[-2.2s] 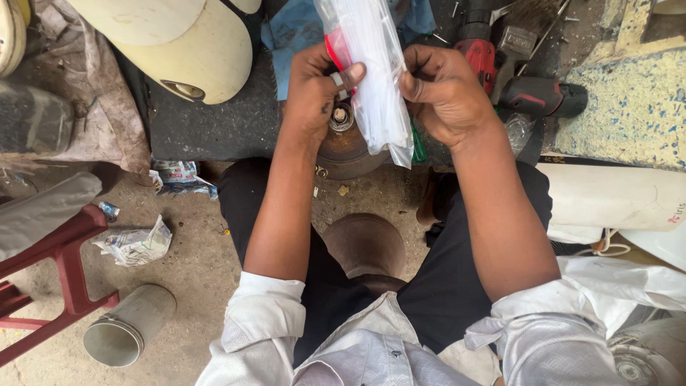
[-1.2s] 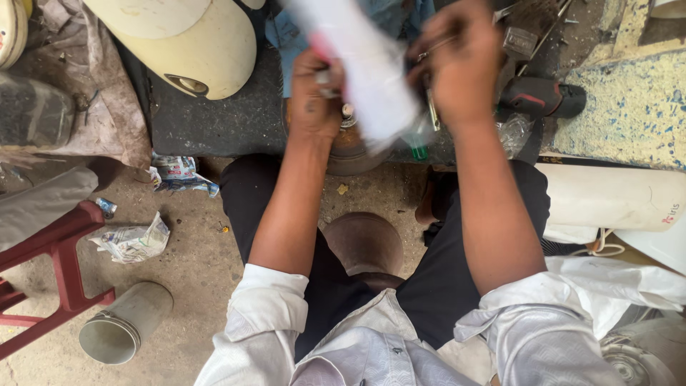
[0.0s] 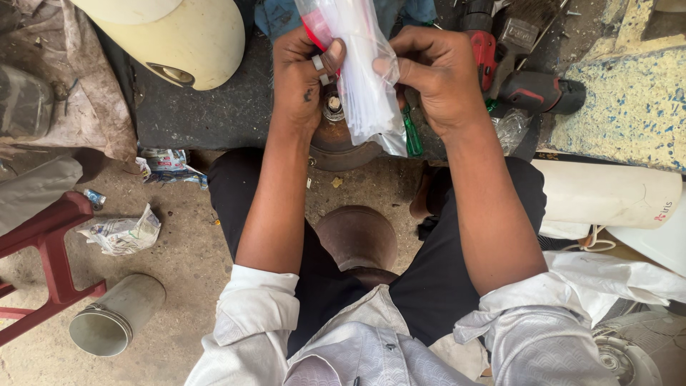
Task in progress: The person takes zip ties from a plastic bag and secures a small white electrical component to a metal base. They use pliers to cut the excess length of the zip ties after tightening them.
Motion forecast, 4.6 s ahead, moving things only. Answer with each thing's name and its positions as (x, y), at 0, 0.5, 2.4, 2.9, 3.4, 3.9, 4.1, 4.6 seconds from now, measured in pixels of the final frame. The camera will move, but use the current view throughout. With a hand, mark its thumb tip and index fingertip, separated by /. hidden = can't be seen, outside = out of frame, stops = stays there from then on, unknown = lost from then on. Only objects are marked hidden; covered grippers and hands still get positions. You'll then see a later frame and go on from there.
white zip tie: hidden (400, 61) (477, 32) (401, 110) (347, 187) (330, 198) (326, 198) (323, 201)
small white component with plastic ring: (322, 70) (311, 67) (278, 44) (279, 90) (260, 117) (261, 120) (275, 122) (300, 116)
left hand: (345, 44)/(348, 37) (333, 41)/(335, 35) (287, 26)/(295, 32) (282, 76)/(301, 79) (264, 115)/(277, 104) (265, 124)/(273, 100) (272, 126)/(283, 106) (296, 137)/(309, 121)
right hand: (378, 66)/(379, 61) (411, 44)/(397, 44) (487, 1)/(480, 14) (409, 96)/(410, 85) (349, 207)/(348, 192) (336, 221)/(333, 215) (333, 223)/(331, 217) (331, 230)/(331, 225)

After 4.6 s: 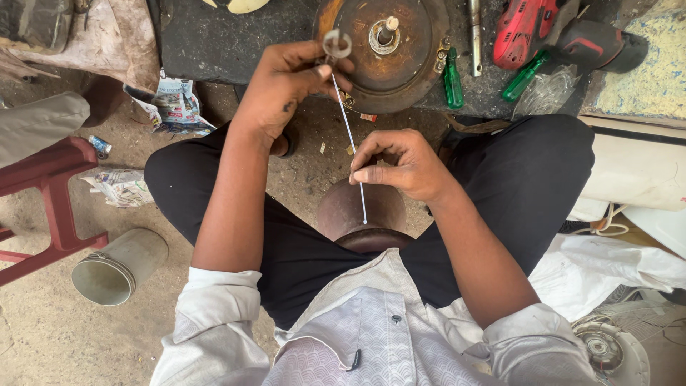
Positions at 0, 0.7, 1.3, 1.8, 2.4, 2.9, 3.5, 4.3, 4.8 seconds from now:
white zip tie: (353, 145) (368, 121) (358, 126) (363, 114) (382, 108) (386, 95) (393, 93) (375, 99) (393, 63)
small white component with plastic ring: (336, 46) (356, 63) (357, 65) (341, 51) (370, 82) (382, 73) (384, 65) (363, 91) (371, 67)
left hand: (329, 70)/(344, 54) (348, 93)/(354, 69) (341, 87)/(354, 51) (347, 70)/(357, 54) (352, 77)/(362, 74) (368, 57)/(363, 68) (373, 53)/(367, 63) (372, 35)/(363, 45) outside/(366, 5)
right hand: (359, 176)/(359, 171) (363, 149)/(365, 142) (376, 137)/(362, 132) (378, 133)/(364, 116) (383, 117)/(381, 101) (389, 107)/(392, 97) (392, 105)/(398, 97) (376, 104)/(378, 96) (393, 61)/(390, 48)

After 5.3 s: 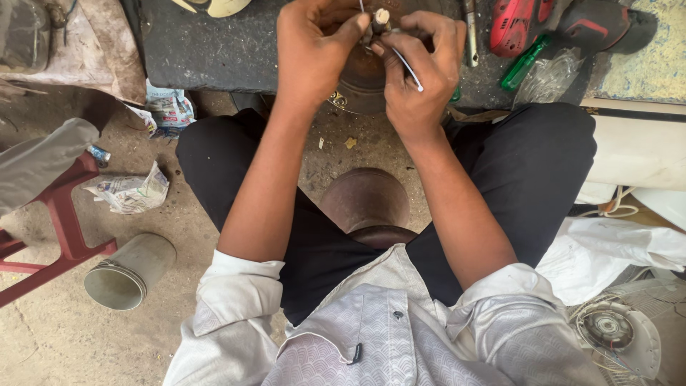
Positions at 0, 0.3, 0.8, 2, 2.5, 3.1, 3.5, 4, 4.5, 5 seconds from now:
small white component with plastic ring: (368, 38) (375, 46) hidden (388, 40) stops
left hand: (364, 14)/(365, 1) (372, 2)/(370, 7) (387, 9)/(389, 20) (379, 46)/(392, 5) (372, 42)/(396, 15) (372, 38)/(397, 10) stops
right hand: (378, 43)/(385, 40) (387, 53)/(382, 50) (385, 45)/(392, 40) (433, 47)/(445, 38) (431, 36)/(436, 16) (431, 40)/(436, 23) (427, 40)/(432, 23) (428, 39)/(433, 22) (425, 39)/(430, 22) (417, 27)/(417, 22)

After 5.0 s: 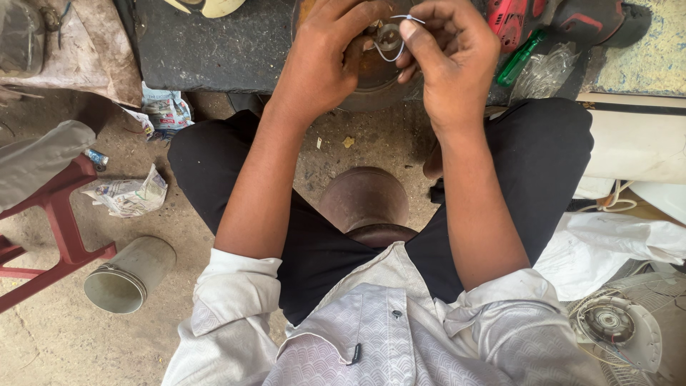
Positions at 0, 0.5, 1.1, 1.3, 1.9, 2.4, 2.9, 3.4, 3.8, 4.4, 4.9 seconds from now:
white zip tie: (386, 56) (387, 55) (390, 43) (391, 47) (386, 55) (396, 45) (395, 32) (388, 40) (393, 43) (387, 38) (388, 39)
small white component with plastic ring: (386, 36) (382, 39) (384, 30) (383, 36) (373, 44) (381, 53) (374, 41) (375, 37) (377, 32) (370, 35) (372, 37)
left hand: (364, 40)/(390, 8) (358, 44)/(383, 4) (353, 41)/(355, 24) (360, 42)/(356, 22) (359, 48)/(355, 33) (349, 61)/(368, 44) (361, 47)/(354, 30) (362, 41)/(354, 19) (361, 39)/(354, 19) (361, 42)/(350, 27) (360, 42)/(352, 26)
right hand: (409, 26)/(409, 20) (409, 18)/(417, 17) (435, 1)/(441, 5) outside (419, 6)/(420, 1) (421, 11)/(421, 7) (414, 21)/(422, 22) (419, 32)/(419, 24) (435, 42)/(431, 41) (400, 30)/(415, 24) (410, 20)/(418, 11)

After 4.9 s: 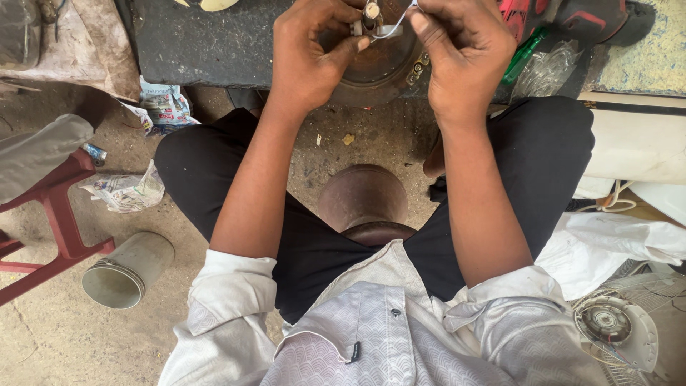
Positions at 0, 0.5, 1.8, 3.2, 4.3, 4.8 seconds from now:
white zip tie: (392, 32) (393, 31) (379, 25) (397, 21) (415, 14) (400, 13)
left hand: (363, 35)/(355, 19) (364, 31)/(355, 16) (363, 31)/(352, 16) (357, 22)/(354, 2) (391, 14)/(391, 9) (370, 4)/(363, 6)
right hand: (415, 13)/(424, 3) (421, 21)/(432, 29) (424, 32)/(437, 34) (408, 10)/(408, 7) (400, 11)/(410, 9) unknown

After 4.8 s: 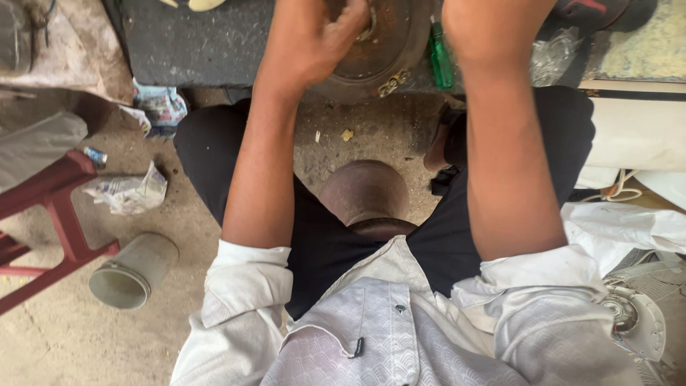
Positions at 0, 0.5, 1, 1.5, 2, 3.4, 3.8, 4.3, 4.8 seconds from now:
white zip tie: (389, 2) (372, 1) (363, 13) (434, 75) (412, 102) (343, 64) (360, 77) (317, 84) (370, 77)
small white component with plastic ring: (364, 24) (364, 28) (362, 47) (355, 30) (351, 38) (331, 11) (356, 48) (362, 42) (354, 41)
left hand: outside outside (349, 12)/outside (361, 46)/(355, 7) (356, 42)/(350, 18) (328, 13)/outside (349, 50)/(352, 1) (349, 42)/(349, 22) (354, 61)/(329, 49)

